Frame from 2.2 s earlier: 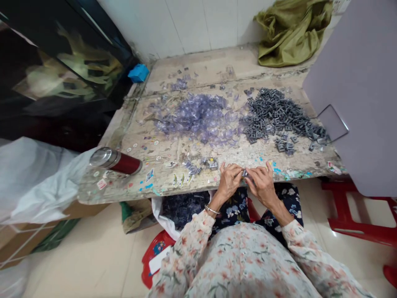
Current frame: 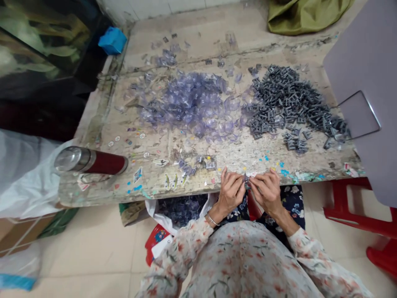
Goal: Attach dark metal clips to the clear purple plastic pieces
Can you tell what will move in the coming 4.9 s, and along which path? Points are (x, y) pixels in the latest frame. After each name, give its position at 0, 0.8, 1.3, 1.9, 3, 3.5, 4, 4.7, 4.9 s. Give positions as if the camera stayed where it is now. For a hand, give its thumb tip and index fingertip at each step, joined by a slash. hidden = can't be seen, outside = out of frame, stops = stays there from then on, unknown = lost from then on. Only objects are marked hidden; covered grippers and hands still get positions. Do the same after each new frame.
clear purple plastic piece with dark clip: (246, 180) (248, 182) (250, 200) (252, 187) (247, 180) (247, 181) hidden hidden hidden
clear purple plastic piece: hidden hidden hidden hidden hidden hidden hidden (241, 142) (248, 154)
left hand: (243, 183)/(248, 181) (245, 181)/(249, 183) (252, 201)/(255, 203) (251, 188)/(255, 188) (243, 182)/(250, 175) (244, 181)/(250, 175) (214, 171)/(219, 164) (241, 177)/(247, 166) (243, 175)/(245, 163)
right hand: (252, 184)/(249, 181) (253, 189)/(248, 177) (255, 210)/(250, 199) (259, 195)/(252, 189) (252, 182)/(248, 179) (252, 181)/(248, 180) (248, 168)/(244, 164) (240, 142)/(238, 144) (253, 151)/(253, 153)

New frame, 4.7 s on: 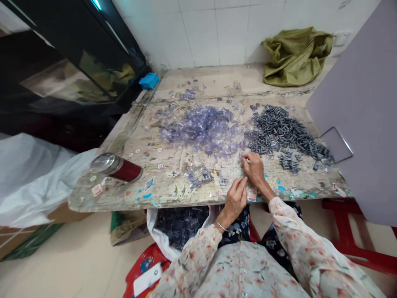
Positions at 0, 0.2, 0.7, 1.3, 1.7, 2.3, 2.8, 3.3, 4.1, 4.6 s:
clear purple plastic piece: (244, 158) (250, 168) (250, 180) (251, 181) (250, 181) (254, 182) (251, 181) stops
left hand: (243, 188)/(248, 177) (245, 185)/(247, 175) (248, 184)/(251, 173) (248, 188)/(251, 174) (251, 186)/(253, 179) (252, 186)/(255, 183) stops
right hand: (243, 158)/(241, 160) (254, 166)/(254, 168) (253, 180)/(253, 184) (254, 183)/(252, 183) (254, 180)/(251, 180) (264, 172)/(263, 163) (269, 178)/(266, 168) (272, 179)/(267, 171) (260, 180)/(257, 177) (264, 187)/(258, 184)

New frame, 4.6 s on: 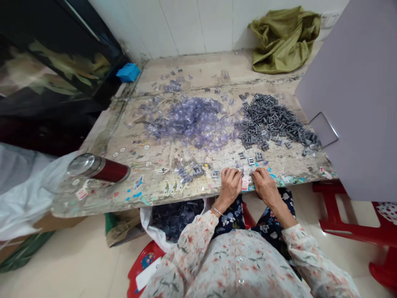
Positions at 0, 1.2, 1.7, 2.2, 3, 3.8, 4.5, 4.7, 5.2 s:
clear purple plastic piece: (241, 171) (240, 173) (240, 173) (239, 176) (239, 178) (241, 180) (240, 182) (240, 182) hidden
dark metal clip: (251, 173) (242, 174) (241, 175) (241, 177) (239, 179) (241, 181) (240, 183) (240, 183) hidden
left hand: (241, 176)/(244, 175) (239, 174)/(243, 173) (239, 173)/(242, 178) (238, 174)/(242, 176) (238, 177)/(243, 179) (239, 182)/(243, 181) (238, 185)/(243, 180) (237, 185)/(243, 180) (217, 178)/(221, 175)
right hand: (255, 176)/(249, 174) (244, 182)/(239, 175) (245, 183)/(239, 176) (243, 182)/(239, 171) (241, 183)/(239, 177) (246, 184)/(242, 182) (243, 184)/(241, 183) (243, 184)/(241, 183) (249, 174)/(247, 170)

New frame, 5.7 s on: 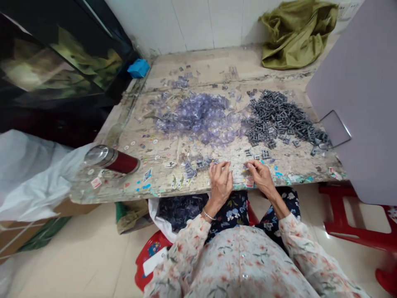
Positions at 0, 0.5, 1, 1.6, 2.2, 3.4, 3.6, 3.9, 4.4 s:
clear purple plastic piece: (246, 166) (244, 169) (242, 170) (243, 173) (240, 170) (241, 171) (241, 173) (241, 174) (239, 175)
dark metal clip: (248, 152) (248, 152) (248, 152) (246, 159) (244, 165) (244, 172) (243, 173) (242, 174) (240, 175)
left hand: (230, 173)/(232, 164) (241, 171)/(242, 172) (241, 172)/(243, 173) (242, 177)/(245, 175) (239, 173)/(243, 174) (237, 172)/(243, 172) (238, 173)/(244, 172) (238, 175)/(244, 175) (238, 177)/(243, 178)
right hand: (248, 164)/(244, 167) (249, 171)/(247, 172) (246, 175)/(243, 174) (246, 157)/(245, 157) (247, 167)/(244, 167) (243, 177)/(243, 169) (243, 178)/(240, 169) (241, 179)/(239, 174) (242, 179)/(239, 178)

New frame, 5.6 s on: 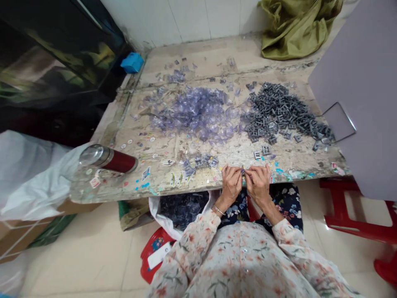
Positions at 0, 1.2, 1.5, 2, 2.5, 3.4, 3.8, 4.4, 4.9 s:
clear purple plastic piece: hidden hidden (276, 155) (248, 168) (246, 170) (245, 169) (242, 167) (244, 169) (244, 172)
dark metal clip: hidden hidden hidden (258, 162) (257, 162) (257, 164) (254, 166) (246, 169) (246, 173)
left hand: (240, 175)/(246, 173) (212, 169)/(214, 160) (230, 172)/(234, 162) (246, 176)/(250, 169) (246, 173)/(248, 170) (246, 172)/(247, 177) (242, 166)/(244, 173) (243, 170)/(244, 172) (244, 170)/(245, 175)
right hand: (248, 175)/(244, 173) (265, 158)/(265, 153) (275, 158)/(274, 153) (249, 170)/(247, 170) (262, 166)/(258, 159) (265, 167)/(260, 165) (257, 169)/(252, 168) (249, 172)/(247, 174) (249, 177)/(245, 175)

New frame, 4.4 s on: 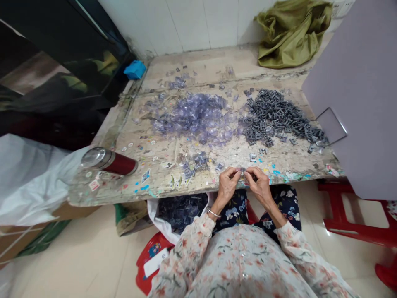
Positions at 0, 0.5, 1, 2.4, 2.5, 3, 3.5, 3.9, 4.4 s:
dark metal clip: (244, 171) (243, 174) (243, 174) (241, 174) (241, 174) (242, 177) (244, 178) stops
left hand: (241, 172)/(242, 173) (242, 171)/(243, 177) (242, 172)/(244, 179) (239, 171)/(240, 177) (239, 172)/(240, 178) (241, 174)/(243, 181) (242, 176)/(246, 179) (244, 176)/(247, 182) (245, 175)/(248, 177)
right hand: (246, 173)/(245, 175) (247, 178)/(243, 176) (246, 179)/(243, 178) (244, 180)/(240, 180) (244, 180)/(240, 180) (243, 181)/(242, 173) (245, 182)/(243, 175) (246, 182)/(242, 176) (250, 181)/(244, 173)

